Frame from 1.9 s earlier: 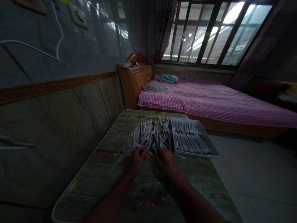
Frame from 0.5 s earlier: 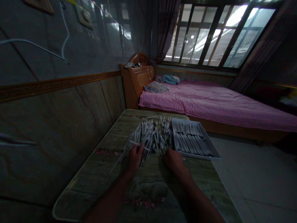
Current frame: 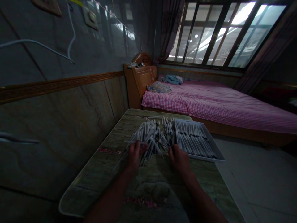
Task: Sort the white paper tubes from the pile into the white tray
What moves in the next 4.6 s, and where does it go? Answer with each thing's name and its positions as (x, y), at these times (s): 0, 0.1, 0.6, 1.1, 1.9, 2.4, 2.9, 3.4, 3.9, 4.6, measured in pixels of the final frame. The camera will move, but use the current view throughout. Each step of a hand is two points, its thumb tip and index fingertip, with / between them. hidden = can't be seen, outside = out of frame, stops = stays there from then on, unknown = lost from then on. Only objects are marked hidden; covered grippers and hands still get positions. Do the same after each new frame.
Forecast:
white tube: (136, 143) (136, 143) (137, 142) (137, 142) (138, 142) (139, 142) (143, 145) (146, 146) (146, 147) (148, 148)
left hand: (140, 140)/(140, 142) (140, 140)/(139, 142) (139, 141)/(139, 142) (140, 140)/(140, 143) (144, 142)/(142, 142) (143, 142)/(142, 142) (148, 145)/(146, 144) (152, 148)/(149, 146) (152, 148)/(150, 147) (153, 149)/(151, 149)
right hand: (170, 148)/(171, 152) (169, 149)/(170, 152) (167, 151)/(167, 155) (166, 152)/(167, 156) (162, 153)/(160, 153) (158, 154)/(157, 154) (160, 152)/(158, 152) (160, 152)/(157, 151) (160, 152)/(158, 152) (160, 152)/(158, 156)

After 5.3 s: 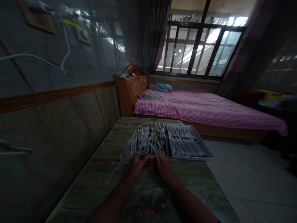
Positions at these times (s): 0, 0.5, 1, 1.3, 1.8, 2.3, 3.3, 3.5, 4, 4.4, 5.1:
white tube: (143, 154) (144, 153) (145, 154) (144, 155) (151, 150) (150, 148) (143, 152) (143, 153) (144, 152) (184, 140) (183, 131)
left hand: (150, 155)/(147, 155) (150, 154)/(147, 154) (150, 155)/(148, 155) (151, 157)/(149, 157) (142, 157)/(142, 153) (125, 161)/(128, 160) (137, 146)/(135, 146) (138, 147)/(136, 147) (138, 146)/(137, 145) (133, 145)/(134, 145) (131, 146)/(133, 145)
right hand: (155, 157)/(153, 162) (155, 157)/(154, 161) (153, 160)/(152, 163) (153, 161)/(152, 165) (156, 154)/(156, 160) (155, 153)/(155, 158) (152, 161)/(148, 156) (151, 162)/(148, 158) (150, 158)/(151, 164) (182, 139)/(180, 139) (182, 132)/(181, 132)

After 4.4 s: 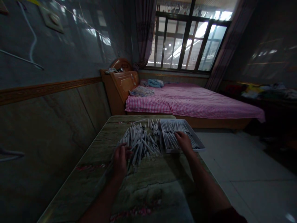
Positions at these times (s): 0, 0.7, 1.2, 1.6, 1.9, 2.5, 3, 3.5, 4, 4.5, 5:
white tube: (177, 134) (176, 126) hidden hidden hidden hidden hidden hidden hidden hidden hidden
white tube: hidden hidden hidden (132, 147) (132, 149) (128, 148) (124, 147) (127, 147) (137, 152) (132, 148) (131, 148)
left hand: (124, 145)/(126, 145) (123, 145)/(125, 145) (131, 148)/(131, 148) (135, 149)/(136, 148) (133, 148)/(135, 150) (131, 147)/(129, 147) (124, 144)/(124, 147) (130, 145)/(129, 147) (140, 153)/(139, 153) (133, 146)/(132, 147) (134, 146)/(133, 147)
right hand: (175, 133)/(173, 134) (175, 127)/(174, 126) (149, 151)/(150, 149) (149, 151)/(150, 152) (151, 154)/(150, 151) (159, 152)/(158, 153) (152, 156)/(151, 159) (152, 156)/(150, 158) (147, 157)/(150, 158) (144, 156)/(143, 158) (143, 157)/(143, 158)

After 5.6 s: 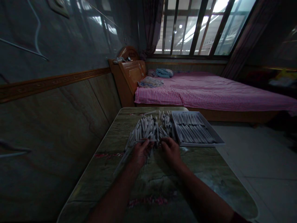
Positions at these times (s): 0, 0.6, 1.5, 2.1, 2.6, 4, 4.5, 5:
white tube: (148, 140) (149, 142) (151, 144) (152, 145) (151, 144) (151, 145) (166, 134) (166, 131)
left hand: (150, 140)/(147, 140) (153, 142)/(150, 141) (155, 144)/(152, 144) (156, 145)/(153, 144) (156, 145)/(153, 145) (159, 147)/(156, 147) (158, 133)/(163, 132) (164, 133)/(165, 133)
right hand: (162, 142)/(160, 140) (161, 142)/(161, 141) (163, 145)/(160, 147) (164, 144)/(162, 150) (164, 145)/(162, 149) (161, 146)/(162, 154) (173, 136)/(170, 142) (171, 136)/(169, 142)

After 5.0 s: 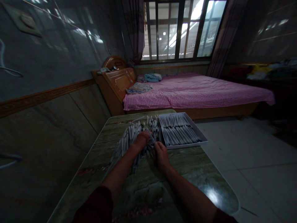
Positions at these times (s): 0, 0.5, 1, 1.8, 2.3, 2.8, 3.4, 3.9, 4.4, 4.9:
white tube: (151, 137) (148, 138) (149, 140) (138, 149) (136, 152) (156, 137) (173, 136) hidden hidden hidden
left hand: (151, 139)/(151, 139) (152, 140)/(152, 140) (135, 140)/(134, 140) (129, 146)/(128, 147) (128, 148)/(128, 149) (123, 146)/(125, 143) (120, 147)/(123, 145) (132, 149)/(134, 149) (137, 152)/(138, 150) (132, 148)/(132, 149)
right hand: (154, 141)/(154, 147) (152, 143)/(153, 148) (152, 146)/(150, 145) (148, 151)/(145, 151) (147, 155)/(144, 155) (159, 141)/(157, 141) (173, 137)/(174, 137) (159, 150)/(160, 151) (147, 157)/(146, 158) (157, 153)/(157, 152)

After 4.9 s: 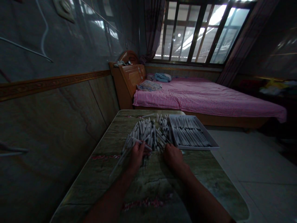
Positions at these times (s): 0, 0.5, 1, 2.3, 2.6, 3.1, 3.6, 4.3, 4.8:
white tube: (142, 143) (141, 142) (139, 141) (136, 140) (146, 145) (143, 142) (143, 142) (143, 143) (145, 144)
left hand: (146, 142)/(144, 143) (146, 143)/(144, 143) (143, 141)/(140, 141) (140, 138)/(138, 141) (148, 144)/(146, 143) (146, 142)/(145, 143) (147, 142)/(145, 143) (147, 142)/(145, 143) (148, 143)/(146, 143)
right hand: (167, 151)/(166, 150) (168, 154)/(168, 154) (169, 155)/(169, 155) (162, 156)/(161, 155) (159, 153)/(158, 153) (162, 143)/(159, 144) (160, 147)/(158, 148) (158, 147)/(157, 144) (156, 148)/(156, 147)

